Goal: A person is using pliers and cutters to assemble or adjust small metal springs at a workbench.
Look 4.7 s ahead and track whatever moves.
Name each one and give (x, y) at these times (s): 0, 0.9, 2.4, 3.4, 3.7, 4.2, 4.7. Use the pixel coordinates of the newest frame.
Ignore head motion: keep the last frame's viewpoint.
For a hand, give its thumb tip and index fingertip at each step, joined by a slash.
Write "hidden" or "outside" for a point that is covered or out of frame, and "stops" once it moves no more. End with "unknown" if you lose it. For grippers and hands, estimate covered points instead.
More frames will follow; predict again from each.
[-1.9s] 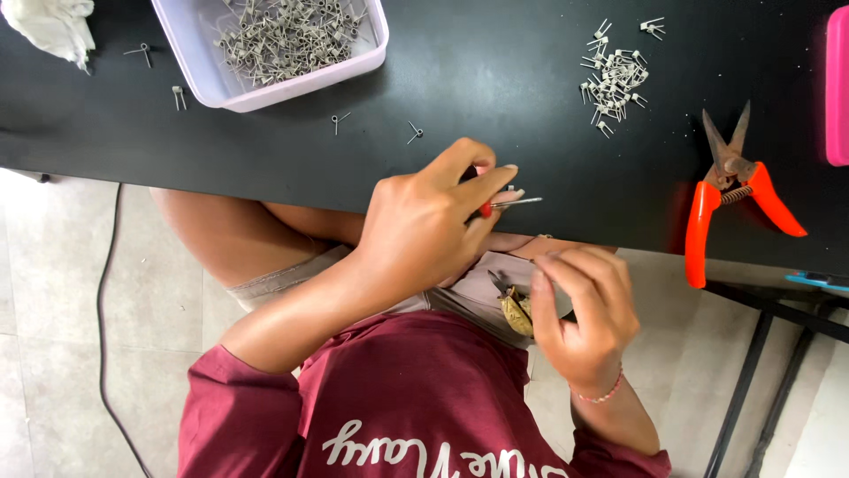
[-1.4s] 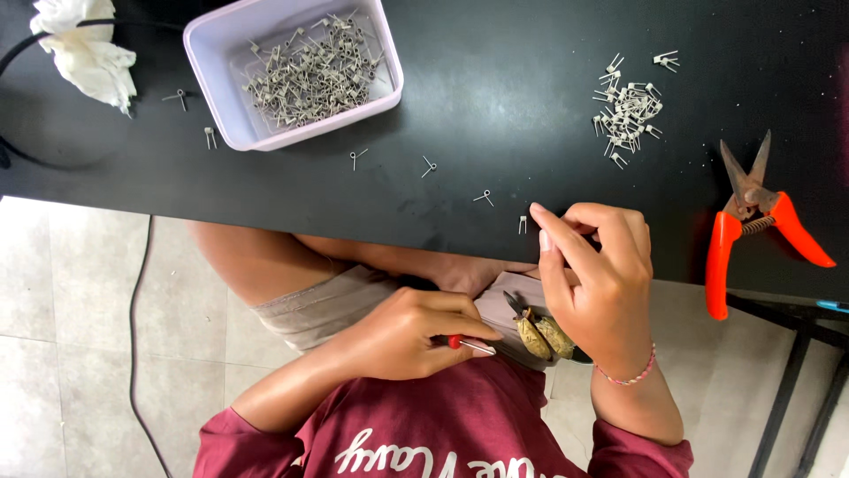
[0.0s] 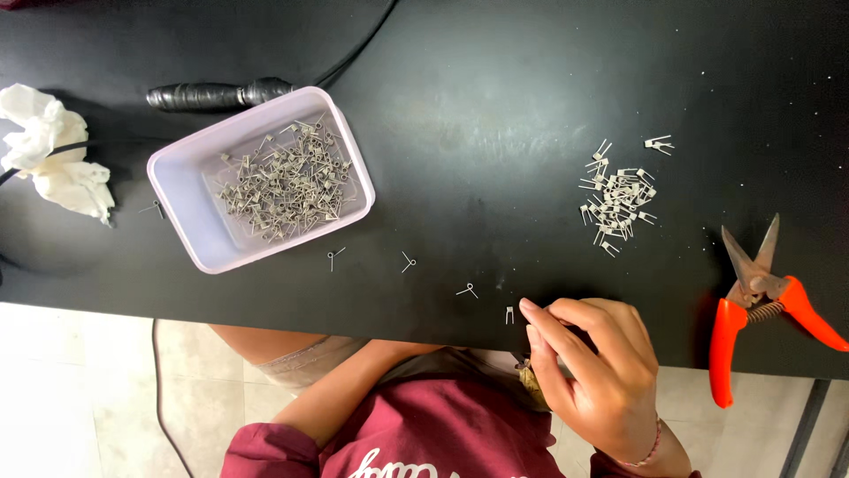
yellow-handled pliers: (531, 380) (531, 380) (531, 380) (531, 380) (531, 380) (529, 394) (573, 446)
small red and black screwdriver: hidden hidden (457, 339) (430, 456) (442, 424) (460, 416) (462, 421)
small metal spring: (468, 288) (468, 288) (463, 292) (499, 433) (499, 420) (509, 402) (507, 404)
left hand: (450, 306)/(455, 297) (446, 318)/(449, 308) (465, 340)/(480, 329) (453, 462)/(466, 444) (479, 439)/(482, 424) (486, 413)/(493, 434) (480, 415)/(494, 426)
right hand: (545, 319)/(528, 306) (507, 321)/(509, 316) (468, 306)/(460, 301) (506, 440)/(506, 427) (526, 425)/(521, 384) (515, 399)/(524, 373) (587, 475)/(600, 433)

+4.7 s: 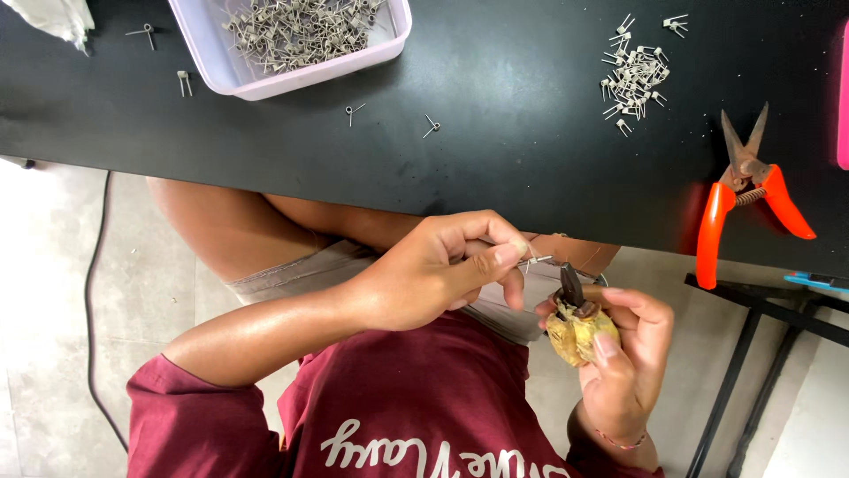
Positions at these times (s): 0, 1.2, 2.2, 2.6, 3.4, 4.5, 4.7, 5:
yellow-handled pliers: (578, 320) (559, 303) (549, 317) (554, 316) (551, 300) (552, 306) (555, 309) (561, 312)
small red and black screwdriver: (494, 263) (494, 246) (458, 257) (475, 259) (490, 257) (491, 257) (492, 256) (495, 251)
small metal spring: (529, 262) (532, 244) (518, 260) (528, 256) (527, 252) (530, 257) (532, 256) (542, 253)
left hand: (515, 250)/(523, 269) (514, 242)/(524, 244) (498, 252)/(502, 252) (504, 260)/(528, 253) (499, 247)/(516, 257) (504, 253)/(523, 257) (504, 250)/(523, 257) (512, 253)/(537, 239)
right hand: (597, 334)/(607, 301) (557, 316)/(578, 310) (553, 324)/(568, 315) (560, 325)/(581, 314) (543, 315)/(563, 313) (554, 318)/(571, 313) (555, 320)/(575, 311) (558, 323)/(587, 318)

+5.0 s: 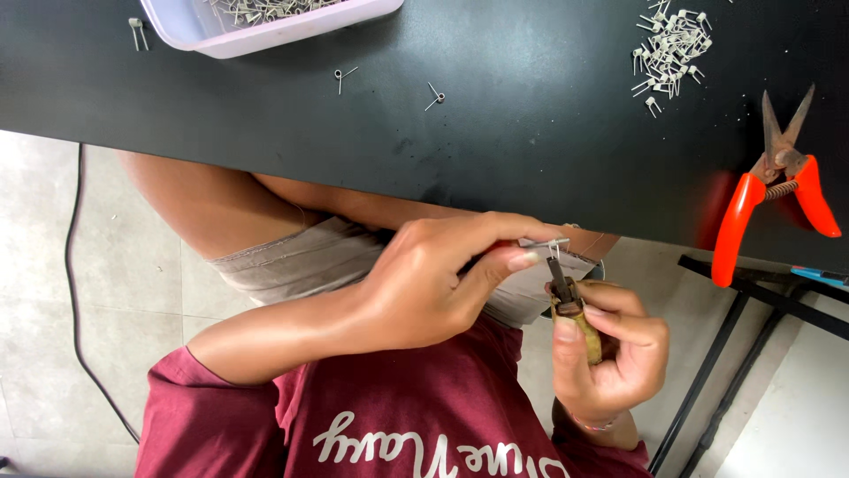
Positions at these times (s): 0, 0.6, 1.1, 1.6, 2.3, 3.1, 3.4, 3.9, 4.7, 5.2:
yellow-handled pliers: (569, 309) (570, 314) (575, 320) (578, 322) (576, 323) (580, 324) (578, 307) stops
small red and black screwdriver: (504, 247) (503, 242) (491, 243) (493, 278) (497, 271) (508, 281) (504, 270) (507, 271) (507, 267) (501, 257)
small metal spring: (553, 246) (554, 241) (547, 246) (549, 275) (550, 267) (560, 277) (553, 261) stops
left hand: (524, 252)/(552, 235) (542, 247)/(555, 210) (529, 241)/(546, 221) (514, 255)/(551, 268) (513, 271)/(550, 255) (543, 296)/(559, 264) (525, 257)/(562, 267) (547, 284)/(549, 254) (547, 278)/(552, 248) (533, 256)/(569, 234)
right hand: (567, 324)/(597, 318) (564, 326)/(596, 329) (566, 329)/(596, 332) (577, 329)/(604, 323) (575, 337)/(603, 332) (579, 337)/(607, 330) (574, 320)/(603, 314) (577, 328)/(607, 322) (579, 329)/(606, 323) (571, 327)/(598, 321)

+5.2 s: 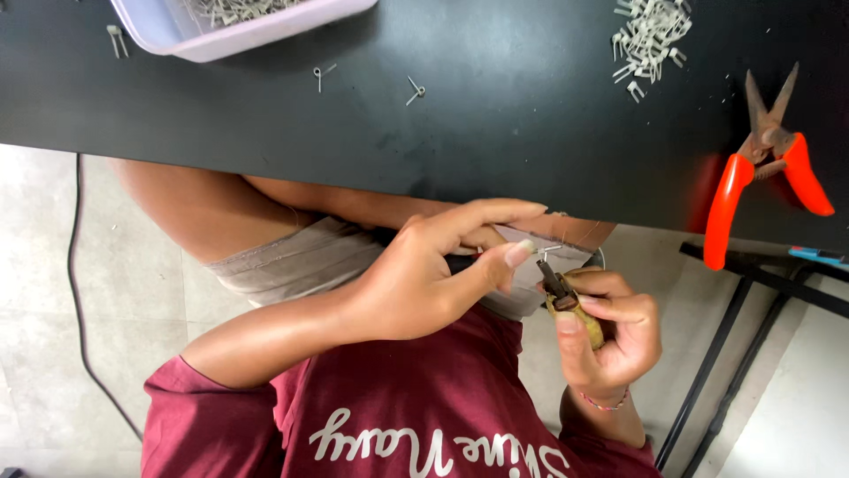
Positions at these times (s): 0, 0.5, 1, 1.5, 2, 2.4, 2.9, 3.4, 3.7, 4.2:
yellow-handled pliers: (566, 303) (569, 313) (568, 313) (570, 321) (573, 329) (582, 335) (580, 336) (574, 363) (561, 375) (546, 355)
small red and black screwdriver: (488, 251) (498, 254) (485, 254) (486, 252) (496, 267) (489, 295) (481, 312) (488, 353) (494, 355) (488, 347)
small metal spring: (544, 252) (547, 257) (544, 258) (544, 263) (547, 270) (542, 305) (535, 331) (510, 377) (509, 381) (494, 354)
left hand: (519, 248)/(555, 225) (514, 250)/(541, 247) (526, 256)/(542, 218) (528, 253)/(532, 252) (513, 262)/(537, 260) (520, 303)/(528, 290) (521, 330)/(520, 316) (509, 366)/(512, 359) (492, 364)/(493, 362) (491, 339)/(488, 349)
right hand: (563, 318)/(590, 311) (567, 323)/(595, 318) (565, 326)/(595, 320) (568, 335)/(595, 329) (582, 340)/(601, 333) (593, 346)/(609, 333) (593, 350)/(602, 330) (572, 382)/(589, 354) (560, 389)/(577, 366) (538, 384)/(555, 370)

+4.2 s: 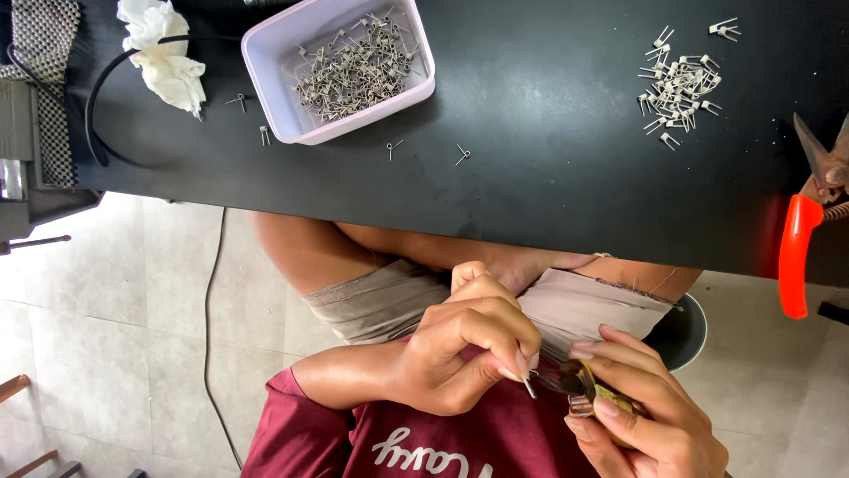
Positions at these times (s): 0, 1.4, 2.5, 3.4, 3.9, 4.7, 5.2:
yellow-handled pliers: (589, 390) (589, 370) (575, 368) (566, 350) (570, 355) (574, 351) (626, 352)
small red and black screwdriver: (512, 361) (505, 339) (492, 330) (507, 293) (513, 294) (519, 300) (499, 331)
small metal spring: (528, 377) (537, 371) (568, 354) (588, 310) (587, 319) (593, 320) (545, 379)
left hand: (514, 354)/(513, 363) (518, 358)/(531, 362) (532, 354)/(533, 359) (549, 300)/(544, 304) (554, 298)/(545, 305) (555, 303)/(555, 312) (536, 354)/(568, 339)
right hand: (581, 418)/(598, 406) (596, 409)/(614, 386) (614, 397)/(628, 384) (603, 389)/(634, 382) (598, 392)/(631, 383) (613, 388)/(645, 376) (670, 389)/(691, 364)

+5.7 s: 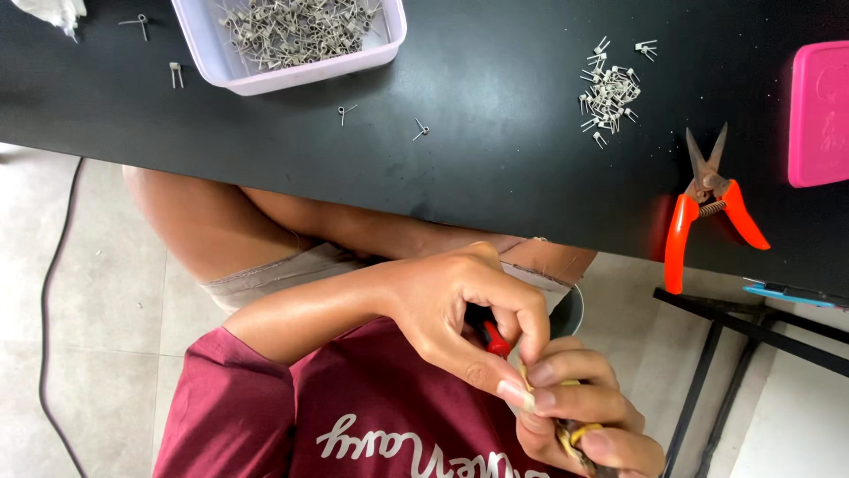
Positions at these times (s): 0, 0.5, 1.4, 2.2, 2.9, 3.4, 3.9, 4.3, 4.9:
yellow-handled pliers: (573, 436) (591, 429) (594, 423) (599, 373) (562, 332) (537, 305) stops
orange-handled cutters: (707, 190) (707, 190) (707, 190) (707, 190) (707, 190) (729, 194) (573, 281) (565, 277) (584, 269)
small red and black screwdriver: (495, 341) (496, 317) (517, 332) (498, 318) (502, 316) (507, 277) (540, 238) (539, 227) (546, 214)
small metal spring: (529, 394) (535, 366) (531, 390) (533, 374) (545, 358) (562, 293) (611, 232) (609, 220) (617, 212)
left hand: (523, 399)/(525, 362) (522, 387)/(539, 351) (534, 367)/(559, 375) (520, 368)/(542, 361) (540, 351)/(560, 350) (557, 265)/(572, 288) (592, 212)/(601, 228) (572, 195)/(600, 215) (575, 194)/(609, 209)
right hand: (537, 413)/(592, 438) (552, 394)/(602, 425) (543, 397)/(583, 400) (562, 377)/(589, 361) (627, 283)/(633, 277) (678, 210)/(755, 183) (574, 321)/(616, 266) (566, 315)/(600, 264) (594, 308)/(625, 245)

